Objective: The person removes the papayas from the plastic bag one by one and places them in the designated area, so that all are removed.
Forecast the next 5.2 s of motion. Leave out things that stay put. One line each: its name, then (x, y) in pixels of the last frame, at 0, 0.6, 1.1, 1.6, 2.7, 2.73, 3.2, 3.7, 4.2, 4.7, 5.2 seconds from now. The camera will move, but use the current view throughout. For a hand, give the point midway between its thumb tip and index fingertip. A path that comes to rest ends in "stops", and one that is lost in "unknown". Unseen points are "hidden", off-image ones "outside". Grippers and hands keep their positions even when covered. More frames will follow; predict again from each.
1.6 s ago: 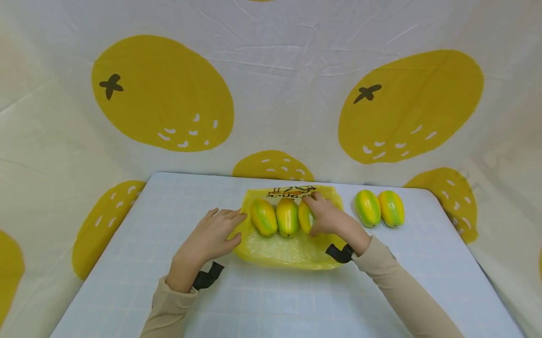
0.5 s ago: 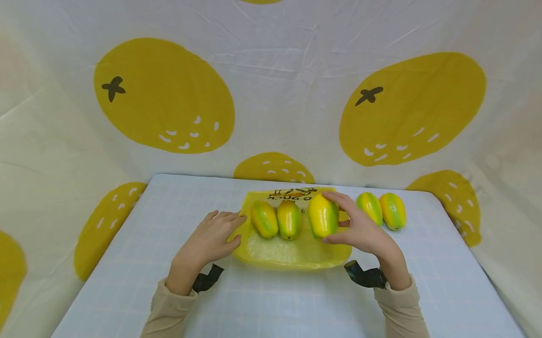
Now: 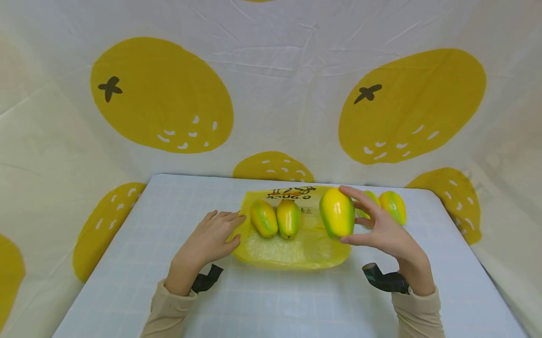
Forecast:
yellow-green papaya: (337, 213) (358, 206) (371, 199) (384, 195) (418, 193) (419, 193) (429, 200) (431, 204) (419, 204) (416, 209) (415, 209)
right hand: (341, 214) (365, 210) (378, 203) (392, 199) (421, 194) (423, 194) (435, 201) (434, 204) (423, 203) (420, 208) (420, 209)

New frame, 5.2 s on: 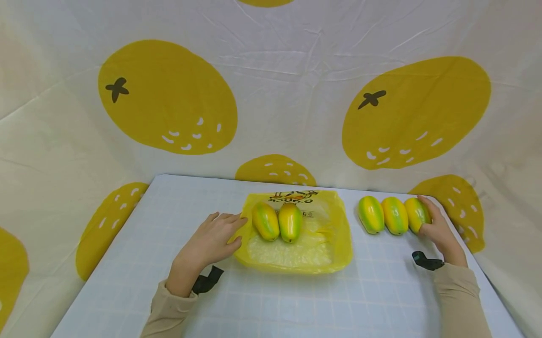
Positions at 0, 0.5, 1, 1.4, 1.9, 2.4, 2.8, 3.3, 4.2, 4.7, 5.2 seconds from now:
right hand: (422, 215) (423, 215) (423, 214) (430, 208) (429, 211) (425, 211) (428, 209) (419, 204) (377, 191) (337, 194) (299, 206)

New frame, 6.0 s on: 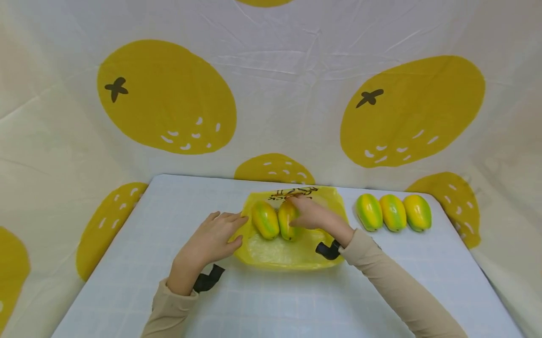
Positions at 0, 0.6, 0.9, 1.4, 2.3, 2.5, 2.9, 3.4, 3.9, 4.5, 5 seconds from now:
yellow-green papaya: (288, 221) (288, 223) (289, 226) (291, 229) (301, 223) (305, 221) (322, 218) (355, 222) (388, 223) (390, 241) (386, 250)
right hand: (287, 213) (286, 224) (288, 228) (290, 230) (302, 224) (307, 222) (331, 221) (365, 228) (400, 231) (396, 244) (392, 253)

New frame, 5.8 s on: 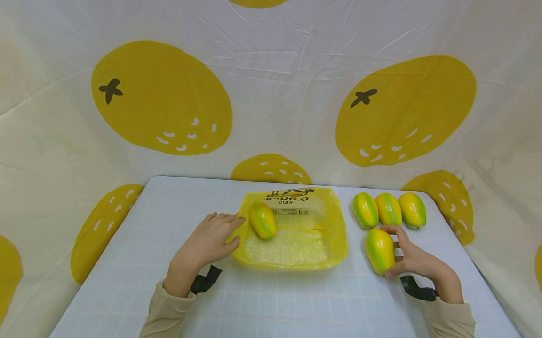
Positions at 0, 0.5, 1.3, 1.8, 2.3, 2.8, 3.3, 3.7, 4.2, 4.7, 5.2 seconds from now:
right hand: (385, 251) (384, 250) (387, 242) (386, 232) (377, 222) (355, 211) (322, 202) (295, 201) (266, 210) (258, 221) (260, 228)

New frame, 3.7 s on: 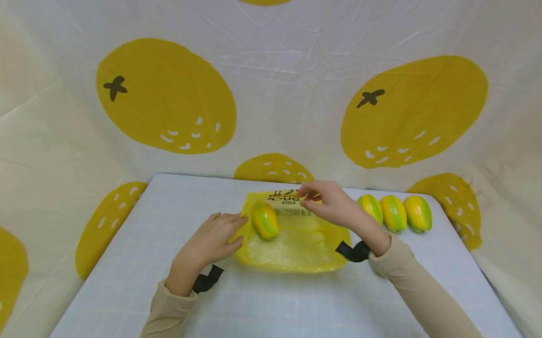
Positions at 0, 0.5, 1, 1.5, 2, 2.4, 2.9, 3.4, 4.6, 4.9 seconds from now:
yellow-green papaya: (265, 221) (265, 221) (264, 221) (264, 225) (267, 239) (269, 243) (275, 239) (280, 232) (316, 227) (338, 225)
right hand: (298, 203) (269, 211) (261, 222) (263, 228) (266, 241) (268, 247) (275, 243) (278, 236) (322, 230) (345, 228)

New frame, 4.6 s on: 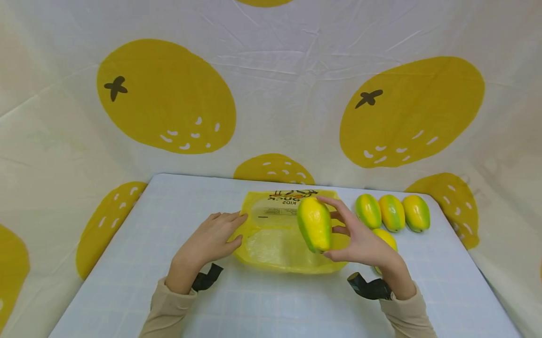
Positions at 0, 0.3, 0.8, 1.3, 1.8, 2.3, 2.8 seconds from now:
yellow-green papaya: (314, 224) (336, 222) (373, 219) (401, 222) (416, 236) (417, 246) (414, 253)
right hand: (320, 228) (343, 226) (382, 222) (411, 227) (427, 241) (427, 250) (423, 256)

